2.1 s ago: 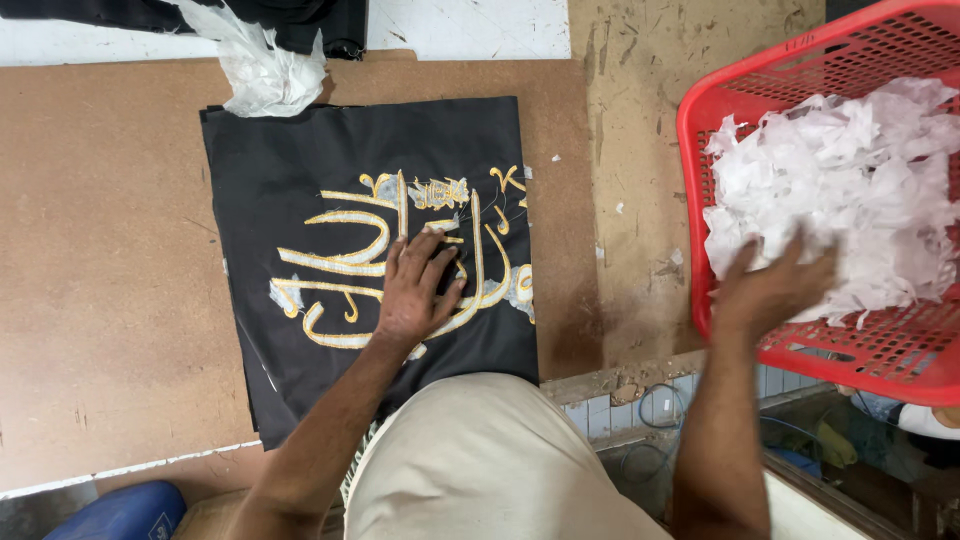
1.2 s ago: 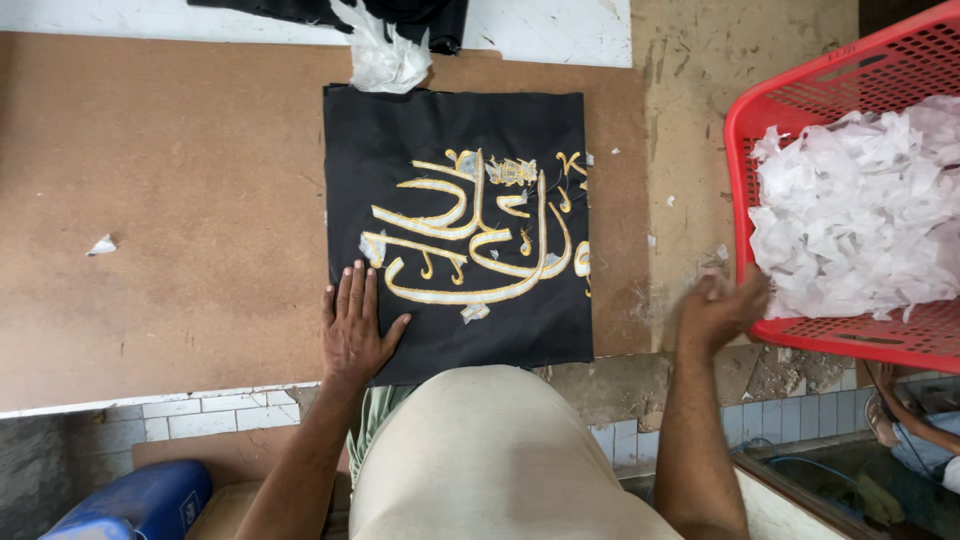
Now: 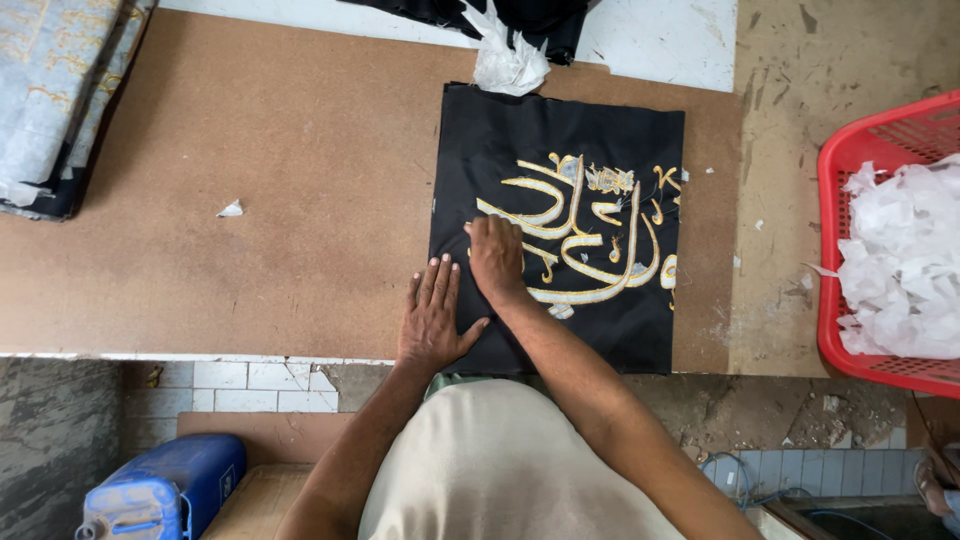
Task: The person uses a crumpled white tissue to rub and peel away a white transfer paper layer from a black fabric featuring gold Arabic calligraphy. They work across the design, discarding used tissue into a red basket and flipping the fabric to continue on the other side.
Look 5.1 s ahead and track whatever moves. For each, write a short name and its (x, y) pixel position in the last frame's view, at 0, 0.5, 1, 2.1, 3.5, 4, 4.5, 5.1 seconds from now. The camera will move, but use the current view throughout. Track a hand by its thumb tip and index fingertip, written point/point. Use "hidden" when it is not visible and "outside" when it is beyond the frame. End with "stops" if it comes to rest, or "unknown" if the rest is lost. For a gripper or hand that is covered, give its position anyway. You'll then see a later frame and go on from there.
black fabric with gold calligraphy: (555, 233) (555, 233) (555, 233) (555, 233) (582, 226) (578, 227) (608, 231) (608, 231)
left hand: (488, 320)/(453, 265) (489, 321)/(454, 267) (486, 320)/(452, 263) (418, 322)/(409, 296) unknown
right hand: (470, 210)/(479, 213) (589, 293)/(615, 281) (549, 295)/(580, 260) (454, 338)/(463, 318) (783, 294)/(818, 298) (772, 232)/(781, 210) (875, 196)/(922, 182) (679, 282)/(719, 254)

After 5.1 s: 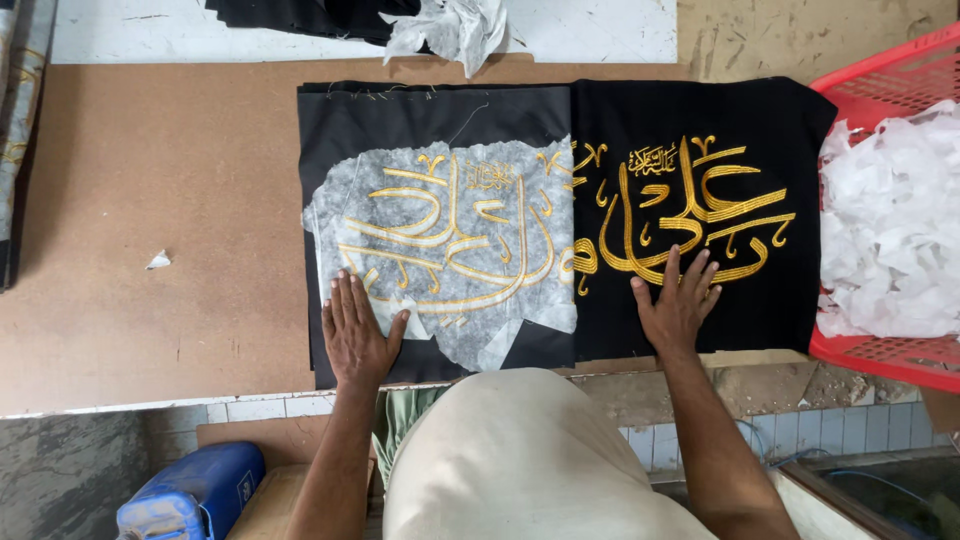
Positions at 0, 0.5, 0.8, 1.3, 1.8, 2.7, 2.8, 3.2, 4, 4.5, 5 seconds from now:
small torn piece of white backing paper: hidden (442, 347) (429, 340) (489, 342) (562, 292) hidden hidden hidden hidden hidden hidden
crumpled wad of white backing paper: hidden hidden hidden hidden hidden hidden hidden (319, 320) (312, 230) (352, 245) (361, 189)
left hand: (404, 309)/(349, 276) (375, 339)/(325, 292) (372, 346)/(322, 297) (399, 336)/(362, 284) (447, 327)/(417, 270) (435, 318)/(382, 272) (401, 331)/(334, 292) (353, 368)/(277, 330) (354, 338)/(310, 288) (348, 294)/(303, 255) (353, 268)/(315, 231)
right hand: (628, 279)/(672, 243) (439, 354)/(469, 310) (424, 339)/(433, 334) (458, 333)/(513, 308) (550, 296)/(585, 276) (736, 233)/(808, 208) (575, 263)/(611, 219) (332, 345)/(322, 311) (320, 224)/(334, 223) (285, 238)/(296, 223) (338, 185)/(368, 162)

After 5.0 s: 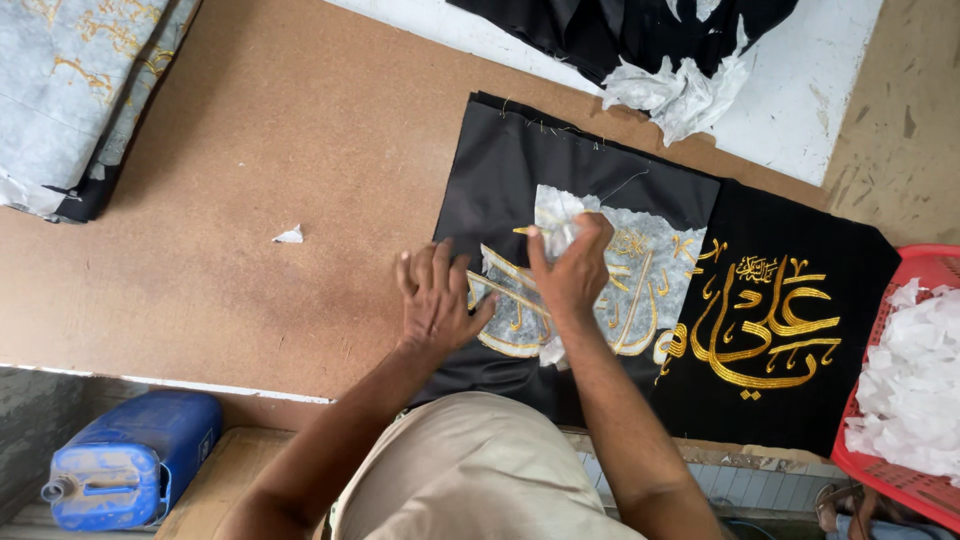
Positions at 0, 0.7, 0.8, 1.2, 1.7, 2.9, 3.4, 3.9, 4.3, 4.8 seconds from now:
crumpled wad of white backing paper: (561, 237) (665, 271) (644, 273) (623, 232) (737, 263) (771, 262) (646, 340) (517, 347) (497, 337) (527, 327)
left hand: (496, 299)/(464, 248) (521, 273)/(497, 205) (529, 274)/(516, 209) (571, 270)/(556, 202) (569, 269)/(552, 202) (573, 268)/(559, 200) (521, 345)/(468, 306) (505, 387)/(454, 324) (502, 387)/(455, 317) (500, 382)/(459, 313)
right hand: (535, 224)/(578, 214) (649, 256)/(682, 254) (615, 245)/(655, 226) (598, 223)/(621, 214) (719, 248)/(744, 238) (770, 233)/(784, 235) (622, 342)/(633, 325) (496, 358)/(513, 325) (492, 334)/(499, 324) (510, 321)/(523, 307)

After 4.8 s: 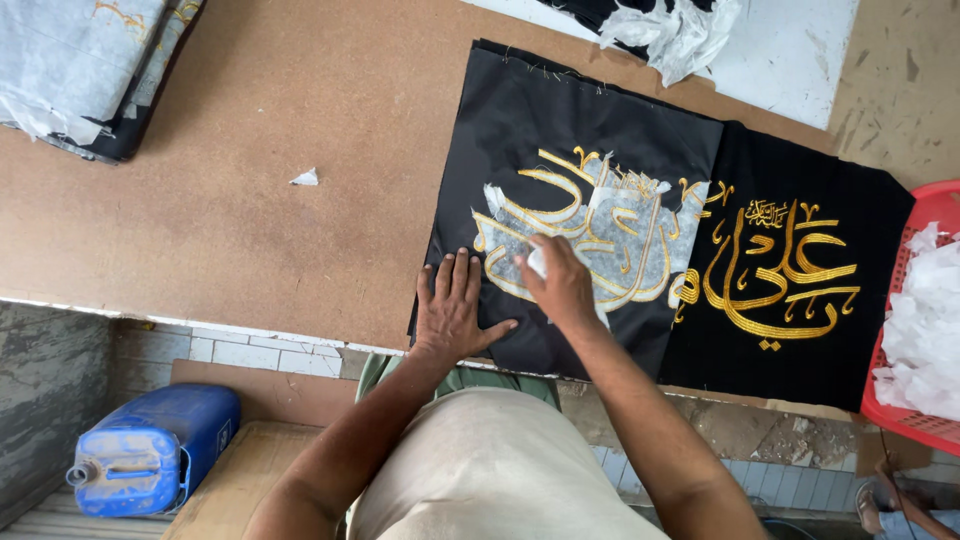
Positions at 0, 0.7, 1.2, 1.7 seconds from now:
crumpled wad of white backing paper: (537, 262) (566, 245) (649, 269) (554, 293)
left hand: (513, 324)/(471, 258) (510, 319)/(472, 257) (514, 316)/(479, 258) (535, 308)/(518, 252)
right hand: (521, 258)/(533, 242) (547, 247)/(573, 228) (630, 265)/(646, 257) (553, 291)/(569, 290)

